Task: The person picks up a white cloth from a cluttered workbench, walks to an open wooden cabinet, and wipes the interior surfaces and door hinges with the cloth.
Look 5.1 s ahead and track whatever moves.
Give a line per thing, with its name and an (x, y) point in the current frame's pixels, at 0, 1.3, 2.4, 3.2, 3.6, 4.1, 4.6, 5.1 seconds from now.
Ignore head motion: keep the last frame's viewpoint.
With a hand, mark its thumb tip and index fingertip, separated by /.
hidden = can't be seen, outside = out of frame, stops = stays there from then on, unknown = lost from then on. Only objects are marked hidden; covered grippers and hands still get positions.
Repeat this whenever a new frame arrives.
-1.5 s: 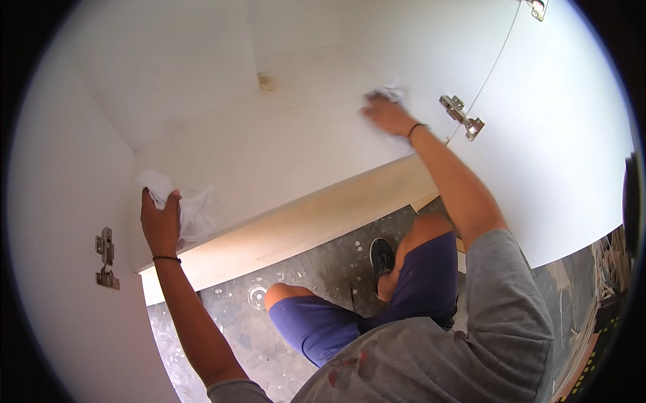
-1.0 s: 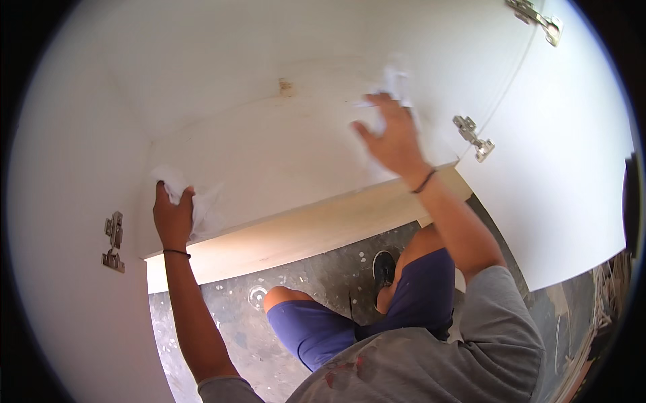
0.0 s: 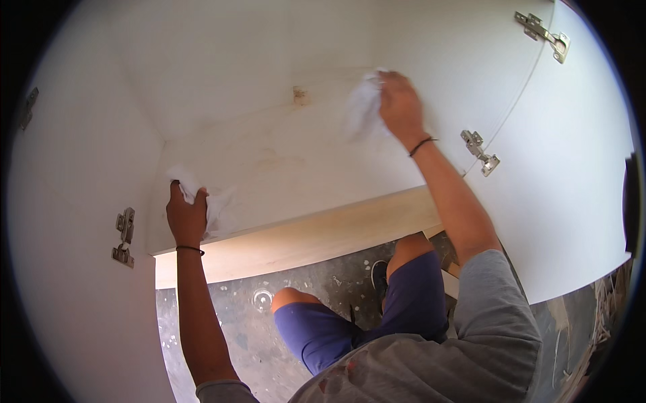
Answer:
large white cloth: (202, 201) (194, 208) (195, 212) (196, 212) (194, 210) (195, 206) (193, 201) (175, 204)
small white rag: (365, 101) (313, 90) (307, 73) (289, 90) (303, 110) (299, 104) (242, 143) (363, 97)
left hand: (201, 189)/(180, 180) (191, 197)/(174, 193) (191, 199)/(174, 196) (190, 199)/(170, 197) (190, 198)/(169, 196) (192, 194)/(172, 191) (184, 188)/(165, 187) (171, 191)/(153, 194)
right hand: (386, 89)/(380, 75) (321, 91)/(314, 88) (308, 78)/(306, 73) (290, 86)/(283, 83) (305, 104)/(295, 106) (309, 104)/(300, 99) (258, 137)/(242, 134) (366, 109)/(367, 98)

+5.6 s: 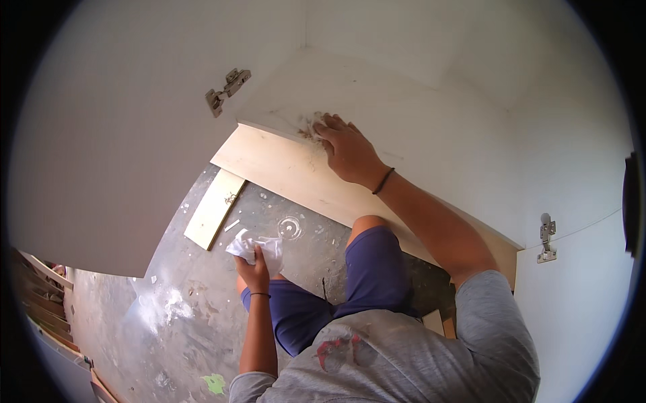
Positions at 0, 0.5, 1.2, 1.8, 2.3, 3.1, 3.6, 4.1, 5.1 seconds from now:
large white cloth: (256, 250) (251, 278) (256, 278) (264, 289) (244, 338) (266, 364) (272, 371) stops
small white rag: (315, 126) (347, 82) (339, 84) (398, 71) (383, 73) (262, 105) (301, 51) (305, 50) (254, 133)
left hand: (257, 246)/(246, 243) (246, 275)/(236, 272) (253, 275)/(241, 272) (264, 285)/(250, 282) (244, 335)/(224, 337) (267, 364)/(252, 368) (271, 375)/(260, 381) (274, 371)/(261, 376) (275, 369)/(262, 373)
right hand: (327, 142)/(319, 126) (368, 89)/(358, 74) (346, 94)/(340, 83) (406, 67)/(404, 62) (390, 82)/(387, 72) (289, 95)/(273, 97) (305, 54)/(302, 52) (310, 48)/(305, 45) (279, 129)/(263, 133)

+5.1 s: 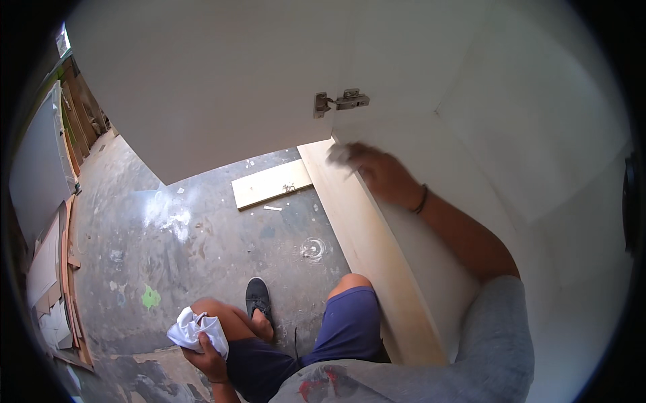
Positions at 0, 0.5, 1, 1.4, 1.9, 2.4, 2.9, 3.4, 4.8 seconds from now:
large white cloth: (198, 330) (199, 328) (197, 328) (200, 323) (214, 298) (395, 143) (408, 145) (405, 149) (397, 143)
small white rag: (341, 156) (340, 128) (297, 175) (408, 106) (472, 147) (533, 245) (533, 308) (487, 320) (555, 229)
left hand: (199, 333)/(188, 326) (200, 331)/(189, 323) (197, 330)/(186, 322) (199, 324)/(185, 311) (214, 295)/(201, 276) (416, 135)/(411, 116) (414, 150)/(414, 133) (417, 152)/(418, 132) (401, 149)/(399, 129)
right hand: (364, 169)/(348, 162) (345, 139)/(338, 130) (324, 176)/(313, 172) (409, 128)/(408, 111) (476, 170)/(475, 158) (523, 243)/(523, 240) (521, 311)/(531, 316) (462, 338)/(476, 323) (549, 245)/(554, 238)

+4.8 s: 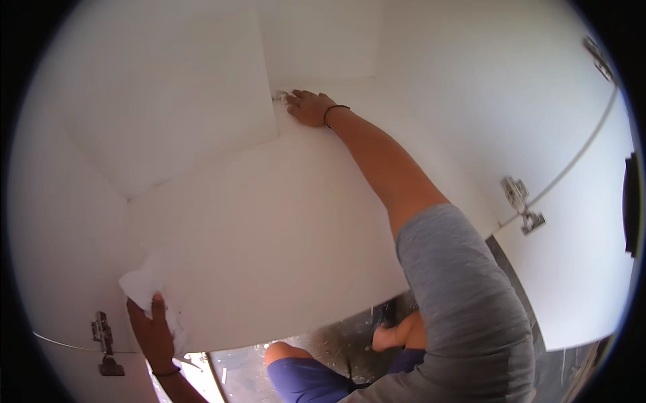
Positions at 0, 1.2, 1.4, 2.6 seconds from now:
large white cloth: (151, 292) (160, 281) (157, 283) (156, 278)
small white rag: (282, 98) (471, 188) (484, 262) (439, 340)
left hand: (155, 294)/(141, 283) (162, 283)/(147, 265) (160, 284)/(144, 268) (157, 286)/(139, 265)
right hand: (295, 109)/(291, 98) (466, 206)/(466, 209) (488, 249)/(491, 247) (431, 343)/(436, 335)

